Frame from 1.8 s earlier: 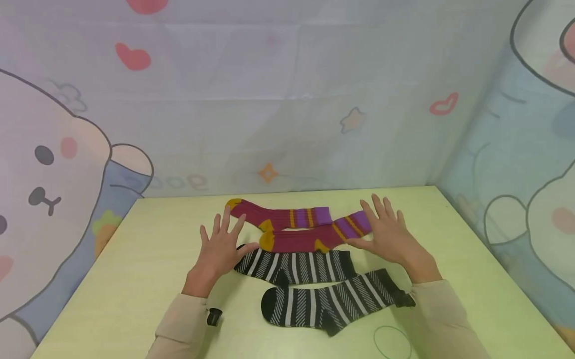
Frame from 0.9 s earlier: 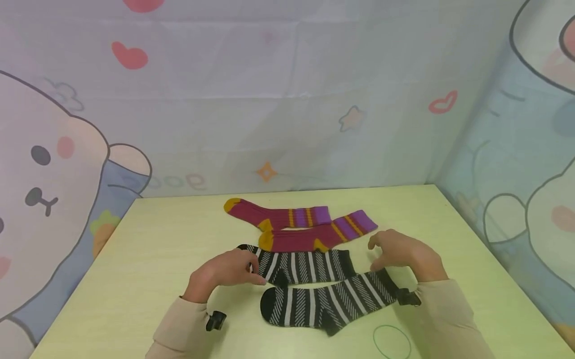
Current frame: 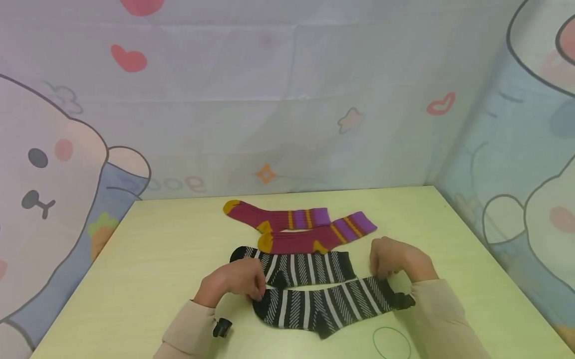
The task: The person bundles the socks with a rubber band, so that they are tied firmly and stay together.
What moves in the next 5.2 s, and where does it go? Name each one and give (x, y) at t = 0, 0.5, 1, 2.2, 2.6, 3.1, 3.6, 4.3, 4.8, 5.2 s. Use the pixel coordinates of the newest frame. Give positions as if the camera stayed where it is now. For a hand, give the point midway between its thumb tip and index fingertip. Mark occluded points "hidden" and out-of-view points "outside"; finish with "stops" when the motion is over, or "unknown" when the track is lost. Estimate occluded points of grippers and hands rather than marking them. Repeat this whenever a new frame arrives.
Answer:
black and white striped sock: (323, 308) (306, 306) (299, 307) (296, 315) stops
left hand: (261, 290) (243, 285) (232, 281) (240, 244) (245, 249) (245, 253) (245, 253) (248, 249) (249, 253) (248, 263)
right hand: (375, 268) (367, 277) (360, 280) (336, 254) (333, 253) (333, 253) (333, 251) (336, 244) (345, 246) (350, 256)

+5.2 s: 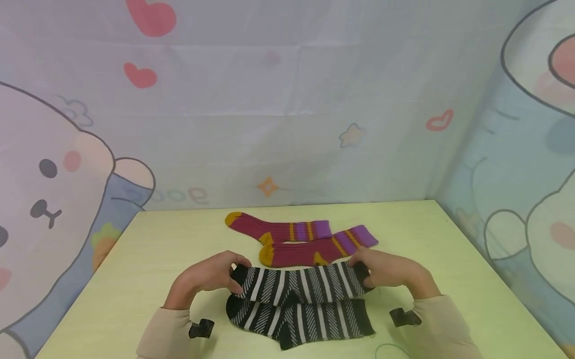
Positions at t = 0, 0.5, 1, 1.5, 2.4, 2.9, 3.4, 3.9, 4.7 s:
black and white striped sock: (299, 285) (298, 303) (298, 315) (296, 319) (296, 321) (296, 321) (296, 322) (304, 315) (308, 311)
left hand: (248, 274) (244, 285) (241, 296) (241, 296) (240, 299) (238, 296) (238, 294) (243, 291) (247, 287)
right hand: (351, 268) (356, 282) (357, 295) (357, 301) (353, 296) (353, 295) (350, 291) (355, 285) (363, 279)

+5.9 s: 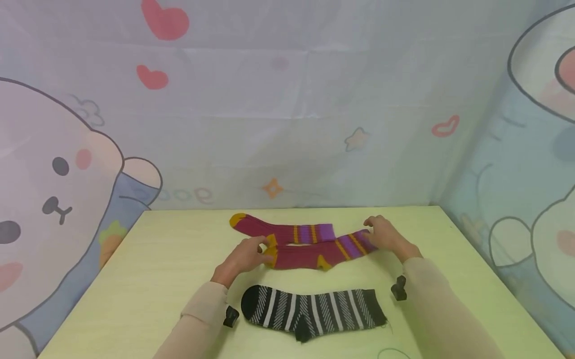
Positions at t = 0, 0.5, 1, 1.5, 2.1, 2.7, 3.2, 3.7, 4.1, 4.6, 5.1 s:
maroon sock with purple cuff and yellow toe: (319, 254) (319, 256) (318, 256) (316, 256) (313, 255) (310, 265) (310, 271) (308, 293) (302, 305) (304, 309) (304, 313)
left hand: (271, 248) (273, 253) (271, 252) (273, 251) (267, 246) (258, 251) (253, 255) (245, 270) (239, 278) (239, 283) (240, 289)
right hand: (357, 226) (359, 230) (357, 233) (357, 233) (356, 237) (357, 241) (357, 246) (363, 269) (359, 287) (360, 291) (362, 296)

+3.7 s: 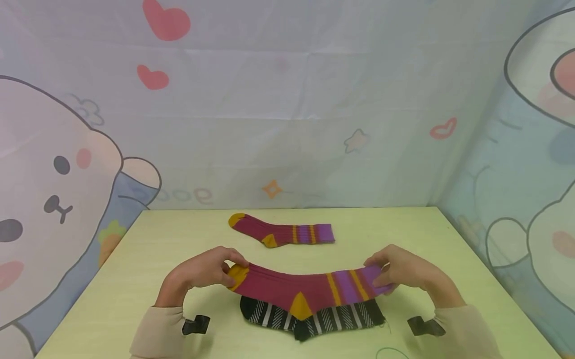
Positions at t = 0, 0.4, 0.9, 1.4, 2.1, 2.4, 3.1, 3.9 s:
maroon sock with purple cuff and yellow toe: (307, 292) (301, 304) (302, 307) (303, 311) (302, 310) (302, 311) (302, 311) (307, 311)
left hand: (245, 269) (239, 277) (239, 283) (239, 288) (237, 289) (238, 290) (240, 292) (243, 290)
right hand: (361, 268) (358, 286) (358, 291) (360, 295) (362, 296) (362, 296) (361, 295) (370, 292)

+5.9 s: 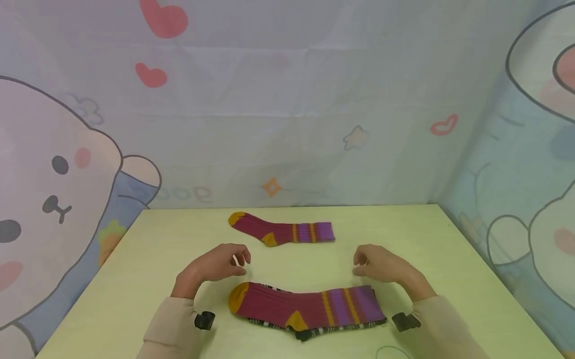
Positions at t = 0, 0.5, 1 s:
left hand: (249, 263) (255, 234) (256, 218)
right hand: (349, 263) (331, 234) (326, 220)

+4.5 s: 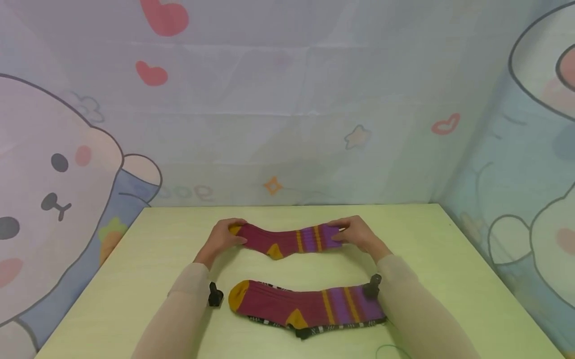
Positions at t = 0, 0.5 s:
maroon sock with purple cuff and yellow toe: (283, 242) (285, 255)

